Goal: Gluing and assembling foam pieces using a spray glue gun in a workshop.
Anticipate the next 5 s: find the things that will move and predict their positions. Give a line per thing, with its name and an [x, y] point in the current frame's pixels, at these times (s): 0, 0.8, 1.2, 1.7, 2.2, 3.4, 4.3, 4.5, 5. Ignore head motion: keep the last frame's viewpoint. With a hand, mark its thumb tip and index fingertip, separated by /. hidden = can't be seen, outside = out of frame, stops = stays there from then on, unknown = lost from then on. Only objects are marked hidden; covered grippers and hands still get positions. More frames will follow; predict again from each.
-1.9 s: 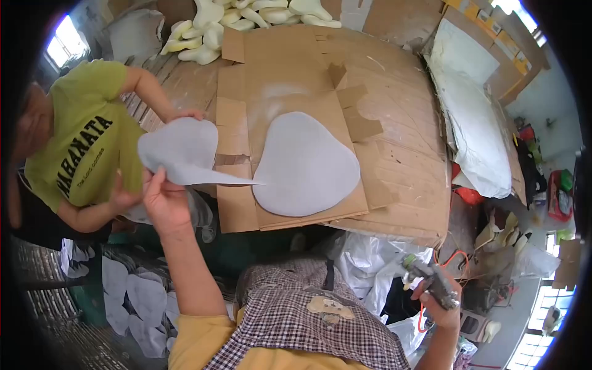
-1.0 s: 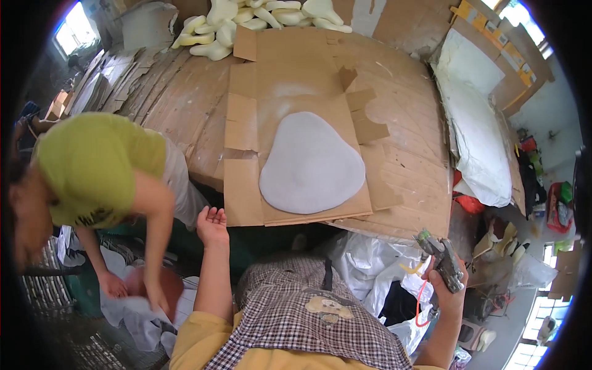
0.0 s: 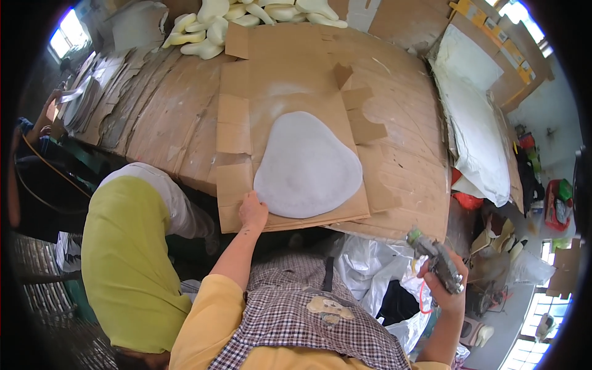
metal spray glue gun: [439, 262] [435, 290] [435, 271] [435, 280] [433, 300] [426, 261] [433, 277] [437, 280] [424, 286]
grey saddle cover piece: [307, 167] [305, 168] [303, 168] [296, 160] [150, 177] [162, 328] hidden hidden hidden
left hand: [263, 203]/[256, 194] [262, 200]/[260, 195] [271, 194]/[265, 184] [265, 158]/[263, 140] [128, 192]/[120, 171] [243, 207]/[245, 207] [260, 201]/[256, 195] [259, 198]/[256, 193] [262, 195]/[259, 187]
right hand: [422, 279]/[429, 252] [423, 304]/[428, 279] [422, 285]/[425, 263] [423, 294]/[429, 267] [424, 312]/[430, 286] [412, 274]/[418, 246] [421, 291]/[425, 266] [425, 293]/[431, 269] [414, 299]/[420, 273]

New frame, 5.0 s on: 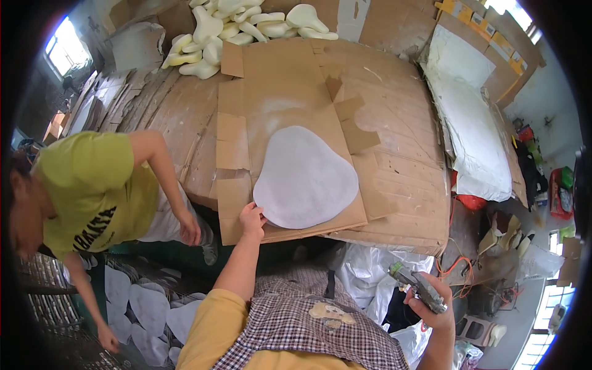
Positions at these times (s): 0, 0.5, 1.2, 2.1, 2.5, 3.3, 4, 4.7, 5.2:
metal spray glue gun: [421, 288] [431, 280] [437, 290] [438, 287] [403, 277] [427, 284] [417, 278] [420, 296] [418, 277]
grey saddle cover piece: [304, 179] [306, 178] [178, 174] [151, 328] hidden hidden hidden hidden hidden
left hand: [262, 208]/[259, 201] [274, 212]/[267, 199] [159, 179]/[152, 161] [189, 228]/[194, 230] [215, 216]/[224, 226] [260, 215]/[256, 209] [259, 212]/[256, 210] [260, 204]/[254, 202] [272, 207]/[268, 194]
right hand: [411, 302]/[416, 276] [416, 294]/[424, 269] [422, 305]/[428, 282] [424, 301]/[434, 277] [390, 294]/[395, 267] [415, 296]/[420, 272] [409, 292]/[411, 267] [406, 310]/[414, 286] [404, 290]/[413, 262]

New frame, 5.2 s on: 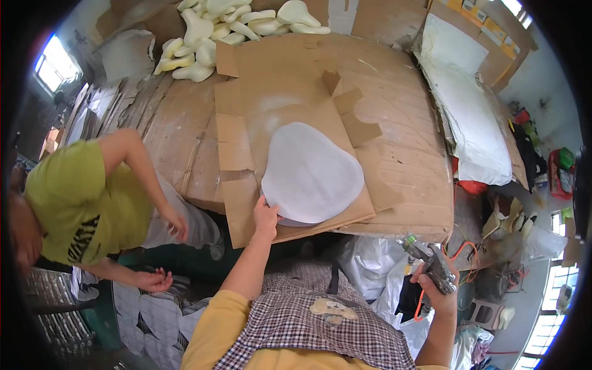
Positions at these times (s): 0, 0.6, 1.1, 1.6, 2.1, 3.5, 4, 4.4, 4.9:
metal spray glue gun: [432, 265] [441, 282] [423, 295] [450, 267] [425, 276] [447, 269] [449, 273] [439, 261] [444, 280]
grey saddle cover piece: [310, 174] [177, 180] [147, 204] [160, 332] hidden hidden hidden hidden hidden
grey saddle cover piece: hidden [309, 178] [309, 178] [309, 178] [309, 178] [309, 175] [308, 175] [311, 170] [180, 177]
left hand: [279, 206]/[273, 193] [163, 197]/[156, 179] [164, 229]/[169, 221] [209, 227]/[214, 225] [246, 216]/[246, 214] [266, 208]/[265, 208] [273, 208]/[268, 202] [283, 200]/[276, 187] [164, 191]/[153, 171]
right hand: [419, 278]/[426, 251] [431, 298]/[433, 272] [413, 310]/[412, 287] [436, 280]/[442, 256] [414, 293]/[417, 264] [437, 283]/[439, 259] [437, 287]/[442, 265] [429, 276]/[431, 251] [435, 294]/[436, 270]

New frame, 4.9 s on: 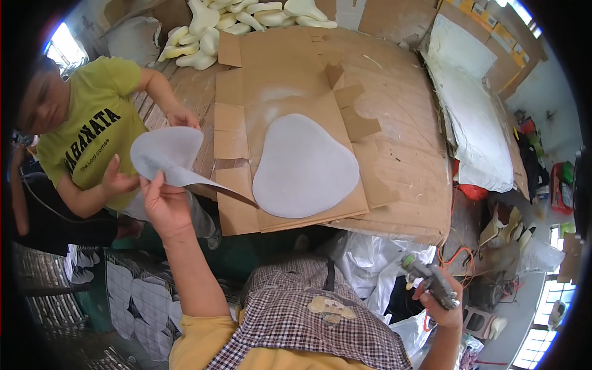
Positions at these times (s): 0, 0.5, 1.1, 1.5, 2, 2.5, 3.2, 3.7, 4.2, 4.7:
metal spray glue gun: [434, 283] [414, 290] [439, 292] [429, 246] [435, 247] [432, 254] [448, 263] [441, 273] [446, 287] [440, 268]
grey saddle cover piece: [169, 157] [132, 191] [149, 342] hidden hidden hidden hidden hidden hidden hidden
grey saddle cover piece: [304, 168] [304, 168] [304, 168] [304, 168] [304, 168] [301, 165] [303, 166] [256, 142] [154, 145] [149, 310]
left hand: [156, 172]/[147, 153] [147, 230]/[156, 214] [217, 210]/[219, 209] [259, 201]/[258, 199] [265, 203]/[259, 199] [260, 198]/[260, 198] [273, 198]/[268, 192] [213, 136]/[205, 121] [129, 192]/[130, 174] [189, 219]/[202, 212]
right hand: [423, 297]/[426, 272] [403, 306]/[403, 280] [430, 301]/[437, 277] [412, 265]/[419, 236] [429, 264]/[428, 243] [422, 271]/[425, 246] [435, 278]/[439, 254] [430, 288]/[434, 263] [436, 303]/[441, 278] [426, 282]/[435, 255]

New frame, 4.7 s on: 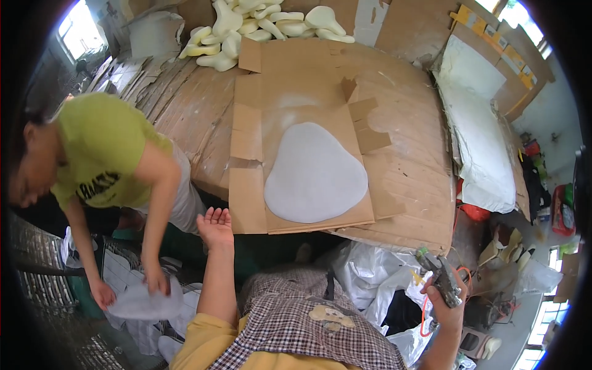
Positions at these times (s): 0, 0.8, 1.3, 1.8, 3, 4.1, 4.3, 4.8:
metal spray glue gun: [441, 277] [441, 255] [438, 272] [440, 271] [387, 233] [365, 205] [361, 209] [376, 193]
grey saddle cover piece: [314, 176] [314, 176] [314, 176] [314, 173] [215, 168] [144, 131] stops
left hand: [197, 214]/[211, 209] [264, 208]/[264, 206] [269, 203]/[266, 197] [269, 197]/[267, 194] [208, 165]/[202, 147] [168, 208]/[179, 213] [181, 221]/[192, 231] [221, 181]/[228, 185]
right hand: [428, 289]/[437, 264] [430, 269]/[435, 247] [428, 285]/[431, 263] [430, 287]/[432, 265] [392, 251]/[389, 233] [372, 228]/[371, 213] [363, 230]/[362, 214] [378, 211]/[379, 197]

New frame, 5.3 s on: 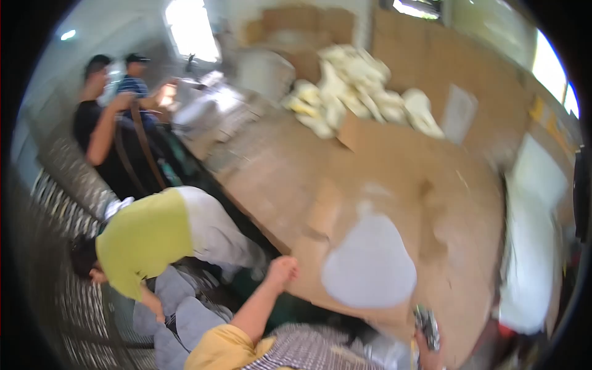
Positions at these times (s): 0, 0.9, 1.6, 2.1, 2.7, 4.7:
metal spray glue gun: [427, 328] outside outside outside outside outside
left hand: [294, 261]/[296, 264] [243, 255]/[242, 247] [301, 284]/[303, 276] [271, 278]/[273, 274] [286, 280]/[288, 277] [324, 271]/[320, 266]
right hand: [416, 338]/[422, 326] outside outside/[429, 363] outside outside outside/[428, 368]

